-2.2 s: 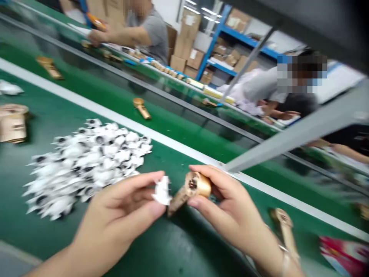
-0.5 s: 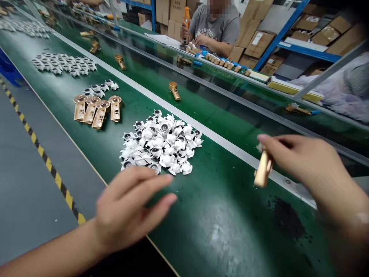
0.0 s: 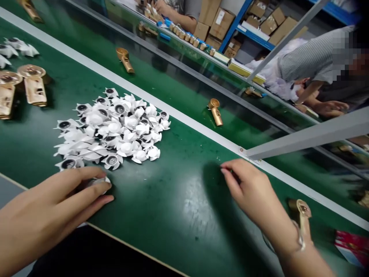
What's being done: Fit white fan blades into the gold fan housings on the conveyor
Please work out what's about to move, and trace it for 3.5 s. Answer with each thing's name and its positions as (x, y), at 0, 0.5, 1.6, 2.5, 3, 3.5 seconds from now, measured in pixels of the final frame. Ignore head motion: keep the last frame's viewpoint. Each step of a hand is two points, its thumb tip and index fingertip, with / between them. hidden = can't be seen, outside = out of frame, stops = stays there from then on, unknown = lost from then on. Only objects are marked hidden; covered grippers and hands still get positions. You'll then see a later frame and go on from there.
gold fan housing: (35, 84) (35, 84) (35, 84) (30, 119) (112, 143) (115, 143)
white fan blade: hidden (139, 202) (26, 183) outside (59, 151) (44, 151)
right hand: (225, 167)/(221, 166) (225, 189)/(223, 189) (45, 153)/(19, 144) (28, 112)/(51, 118) (112, 171)/(110, 146) (119, 173)/(111, 144)

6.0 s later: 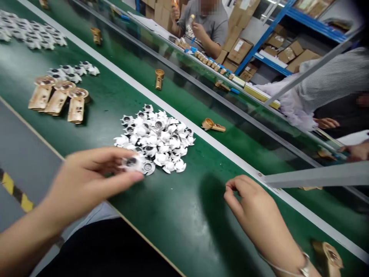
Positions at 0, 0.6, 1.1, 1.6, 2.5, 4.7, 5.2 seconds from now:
gold fan housing: (77, 105) (77, 105) (77, 105) (65, 91) (139, 146) (204, 114) (193, 105)
white fan blade: (133, 164) (166, 199) (121, 158) outside (130, 146) hidden hidden
left hand: (145, 181)/(140, 167) (176, 219)/(169, 198) (128, 172)/(127, 160) outside (143, 159)/(133, 137) (128, 127)/(133, 116) unknown
right hand: (227, 191)/(228, 198) (178, 197)/(175, 200) (127, 160)/(119, 150) (59, 102)/(73, 107) (150, 165)/(150, 164) (206, 123)/(211, 121) (253, 205)/(247, 202)

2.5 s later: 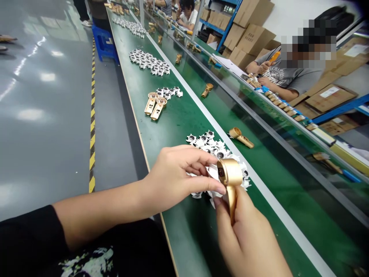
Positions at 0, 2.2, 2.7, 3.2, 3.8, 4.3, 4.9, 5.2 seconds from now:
gold fan housing: (231, 182) (272, 163) (230, 113) stops
gold fan housing: hidden (358, 219) (358, 219) (358, 219) (358, 219) (358, 219) outside hidden
white fan blade: hidden (187, 137) hidden hidden outside (264, 247) (284, 246) outside
left hand: (227, 193)/(220, 168) (194, 145)/(199, 136) unknown
right hand: (220, 197)/(216, 194) (268, 171)/(275, 171) outside outside outside (296, 184)/(304, 169) (324, 271)/(352, 251) outside

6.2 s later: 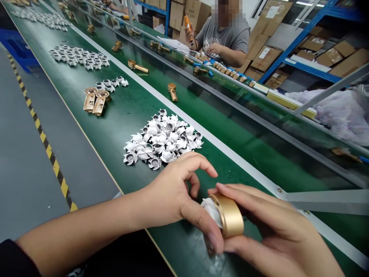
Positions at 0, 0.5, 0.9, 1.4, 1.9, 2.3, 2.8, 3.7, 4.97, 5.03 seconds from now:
gold fan housing: (227, 217) (247, 144) (177, 95) stops
gold fan housing: (100, 102) (100, 102) (100, 102) (100, 102) (100, 102) (100, 102) (100, 102) (100, 128) (156, 151) (154, 151)
white fan blade: (130, 158) (129, 158) (141, 169) (161, 188) (180, 206) (186, 207) (77, 153) (67, 117) (133, 149) (133, 149)
left hand: (229, 251)/(214, 176) (131, 164)/(123, 155) unknown
right hand: (218, 233)/(214, 188) (252, 136)/(255, 138) (268, 237)/(264, 233) (256, 223)/(265, 239) (189, 209)/(183, 218) (198, 213)/(192, 219) (132, 118)/(139, 119) (103, 134)/(107, 122) (159, 176)/(150, 144) (156, 177)/(147, 146)

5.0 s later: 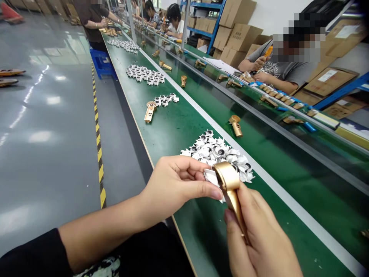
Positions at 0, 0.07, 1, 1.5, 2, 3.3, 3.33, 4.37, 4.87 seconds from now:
gold fan housing: (229, 186) (230, 187) (299, 170) stops
white fan blade: hidden hidden (184, 161) (200, 178) (231, 209) (267, 201) (267, 200) (337, 275) outside
left hand: (227, 199)/(217, 178) (226, 201)/(213, 175) (182, 173)/(187, 162) unknown
right hand: (229, 214)/(225, 178) (227, 215)/(222, 179) (301, 186)/(315, 180) outside (308, 271)/(308, 276) (310, 182)/(334, 163) (310, 176)/(343, 158) outside/(357, 265) outside/(350, 273)

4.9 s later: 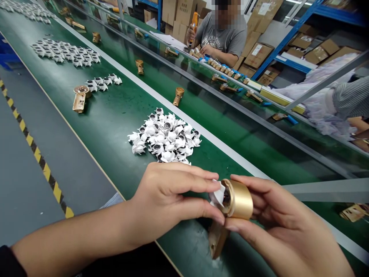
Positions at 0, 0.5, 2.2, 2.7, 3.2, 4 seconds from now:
gold fan housing: (234, 204) (225, 206) (255, 142) (248, 140) stops
white fan blade: (217, 195) (209, 195) hidden hidden hidden hidden
left hand: (224, 218)/(228, 189) (222, 217)/(214, 188) (158, 181)/(160, 162) unknown
right hand: (226, 220)/(233, 183) (217, 223)/(223, 186) (247, 134)/(255, 132) (260, 217)/(254, 212) (252, 212)/(248, 213) (239, 215)/(233, 212)

